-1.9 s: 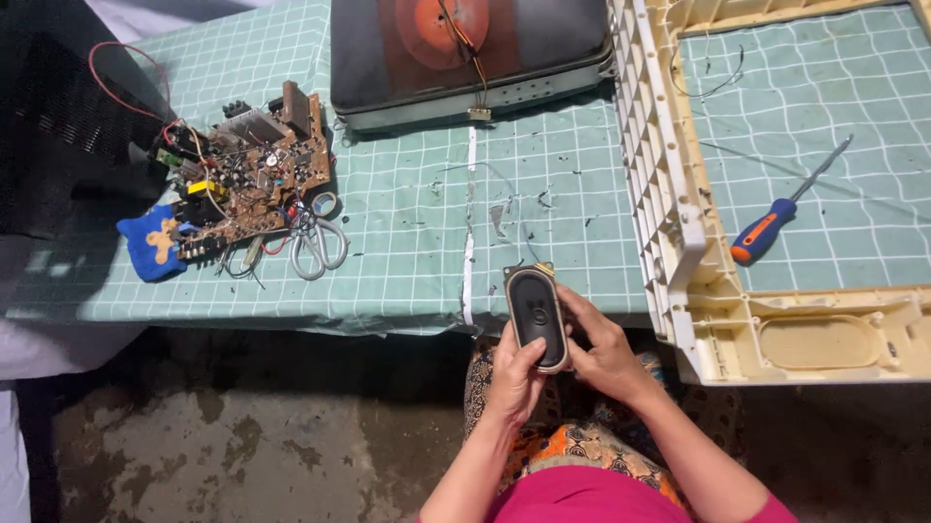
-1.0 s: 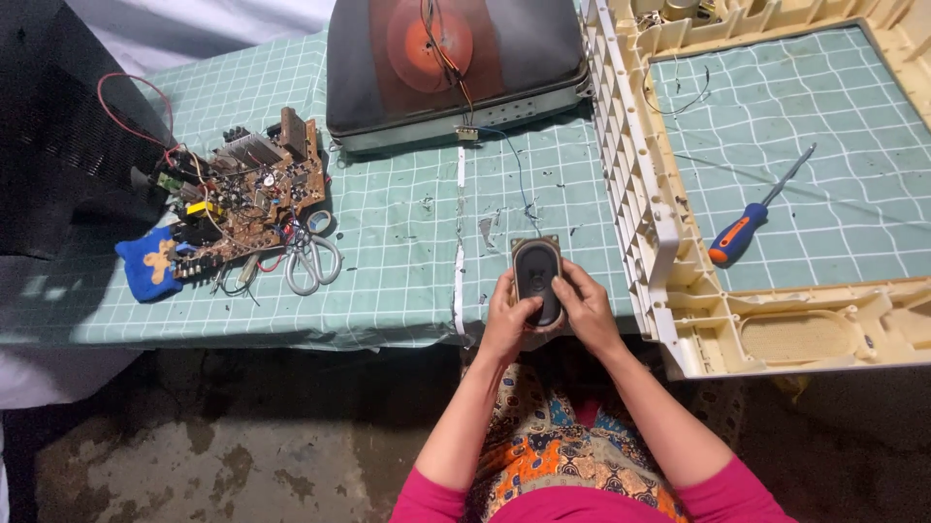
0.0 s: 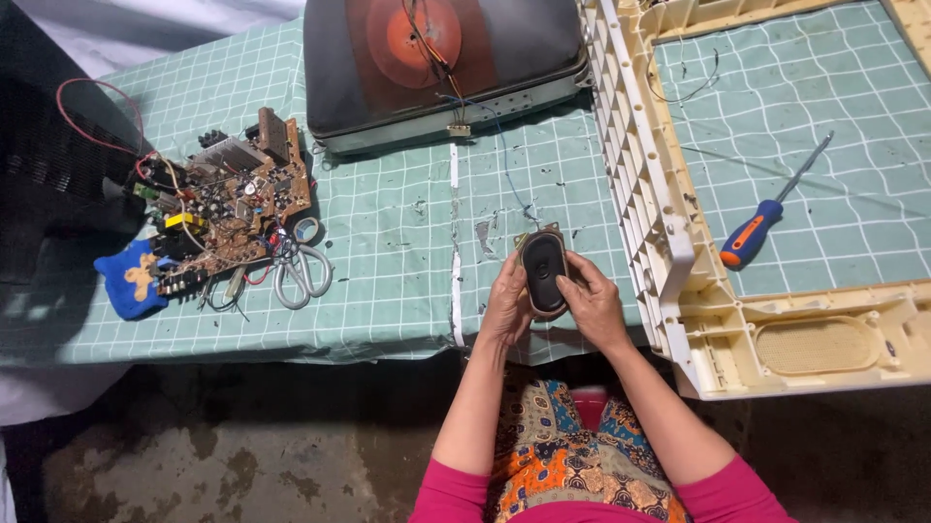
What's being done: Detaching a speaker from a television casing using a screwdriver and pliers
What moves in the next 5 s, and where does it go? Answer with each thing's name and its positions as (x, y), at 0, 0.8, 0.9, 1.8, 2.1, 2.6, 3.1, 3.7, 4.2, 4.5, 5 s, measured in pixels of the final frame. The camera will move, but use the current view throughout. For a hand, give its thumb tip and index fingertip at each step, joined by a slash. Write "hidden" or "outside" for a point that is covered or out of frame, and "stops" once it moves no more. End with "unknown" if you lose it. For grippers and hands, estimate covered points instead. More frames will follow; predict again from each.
left hand: (524, 267)/(526, 246) (519, 266)/(521, 243) (526, 269)/(522, 246) (501, 263)/(520, 250) (499, 262)/(521, 251) (509, 263)/(516, 243) (527, 273)/(525, 245) (539, 276)/(531, 258) (542, 271)/(530, 259) stops
right hand: (559, 279)/(563, 251) (555, 279)/(558, 254) (552, 276)/(558, 253) (545, 290)/(550, 259) (536, 301)/(532, 287) (546, 297)/(548, 280) (581, 280)/(577, 269) (594, 273)/(584, 263) (587, 273)/(586, 257) (586, 274)/(585, 256) (588, 274)/(594, 248)

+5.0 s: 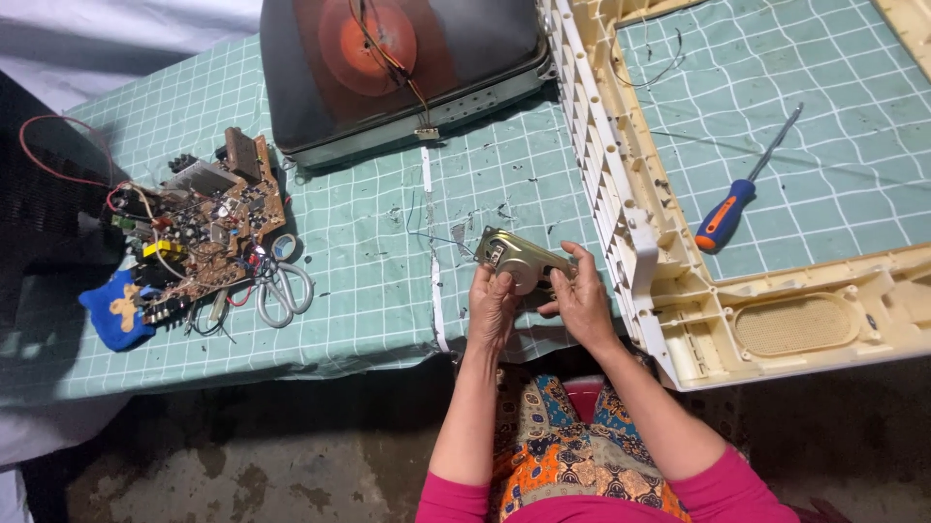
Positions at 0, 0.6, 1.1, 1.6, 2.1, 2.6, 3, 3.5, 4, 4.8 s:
oval speaker with blue wire: (522, 264) (517, 259) (514, 254) (521, 253) (521, 248) (511, 261) (511, 256) (490, 253) (491, 256) (475, 255)
left hand: (513, 268)/(504, 258) (512, 268)/(502, 253) (496, 268)/(489, 249) (500, 262)/(497, 249) (497, 255)/(493, 243) (487, 255)/(497, 236) (520, 270)/(501, 239) (523, 279)/(465, 230) (493, 288)/(487, 237) (448, 281)/(435, 240)
right hand: (558, 269)/(563, 242) (556, 272)/(556, 245) (550, 263)/(546, 241) (552, 263)/(545, 244) (548, 260)/(543, 235) (539, 280)/(535, 257) (545, 273)/(541, 252) (537, 273)/(538, 249) (531, 264)/(538, 247) (525, 276)/(520, 264)

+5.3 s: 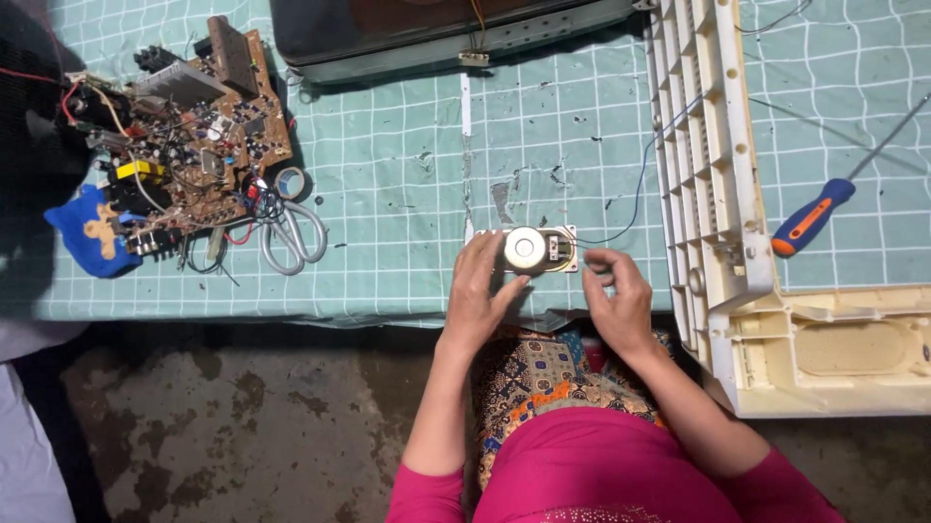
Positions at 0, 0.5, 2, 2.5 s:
left hand: (527, 278)/(502, 228) (548, 267)/(525, 224) (545, 262)/(516, 229) (540, 270)/(512, 240)
right hand: (587, 269)/(588, 250) (584, 253)/(594, 224) (576, 310)/(582, 272) (839, 271)/(810, 237)

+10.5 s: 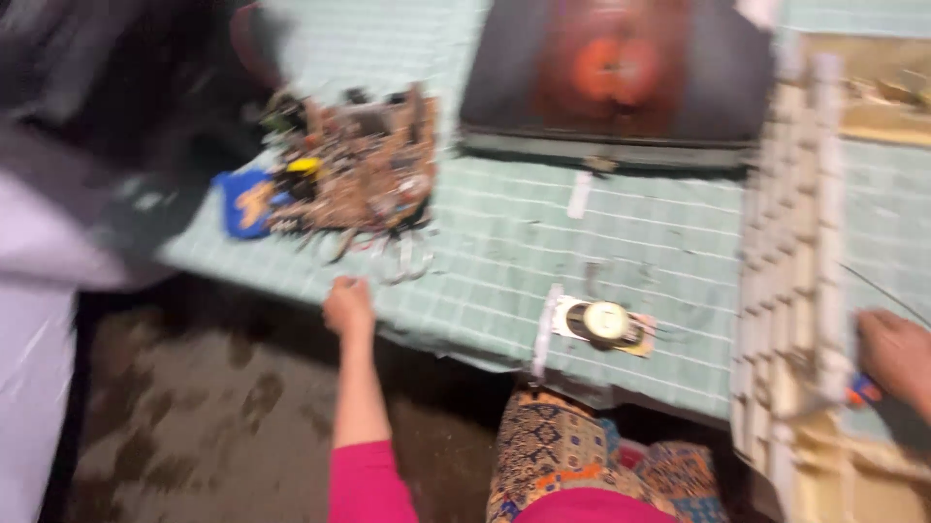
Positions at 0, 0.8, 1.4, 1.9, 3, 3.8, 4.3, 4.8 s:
blue and orange screwdriver: (870, 381) (918, 352) stops
left hand: (362, 283)/(354, 285) (497, 300)/(486, 282) (553, 301)/(541, 281) (547, 298)/(533, 278) (537, 295)/(529, 277) (546, 310)/(534, 290) stops
right hand: (862, 337)/(863, 330) (927, 374)/(917, 366) (925, 375)/(915, 347) outside outside outside (832, 117)/(817, 115) (884, 106)/(896, 67)

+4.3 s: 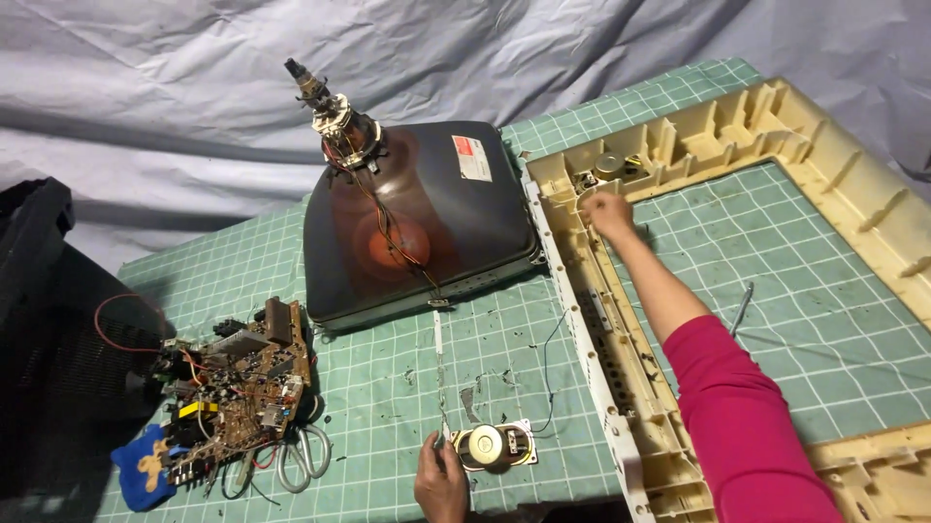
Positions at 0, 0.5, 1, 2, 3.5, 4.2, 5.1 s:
left hand: (448, 448)/(435, 435) (446, 450)/(433, 437) (444, 449)/(434, 436) (439, 453)/(433, 440) (440, 428)/(434, 416) (535, 397)/(544, 390) (570, 474)/(572, 464)
right hand: (589, 207)/(580, 208) (607, 195)/(601, 169) (603, 185)/(612, 189) (709, 300)/(714, 310) (706, 355)/(712, 344) (709, 329)/(706, 321) (700, 343)/(702, 341)

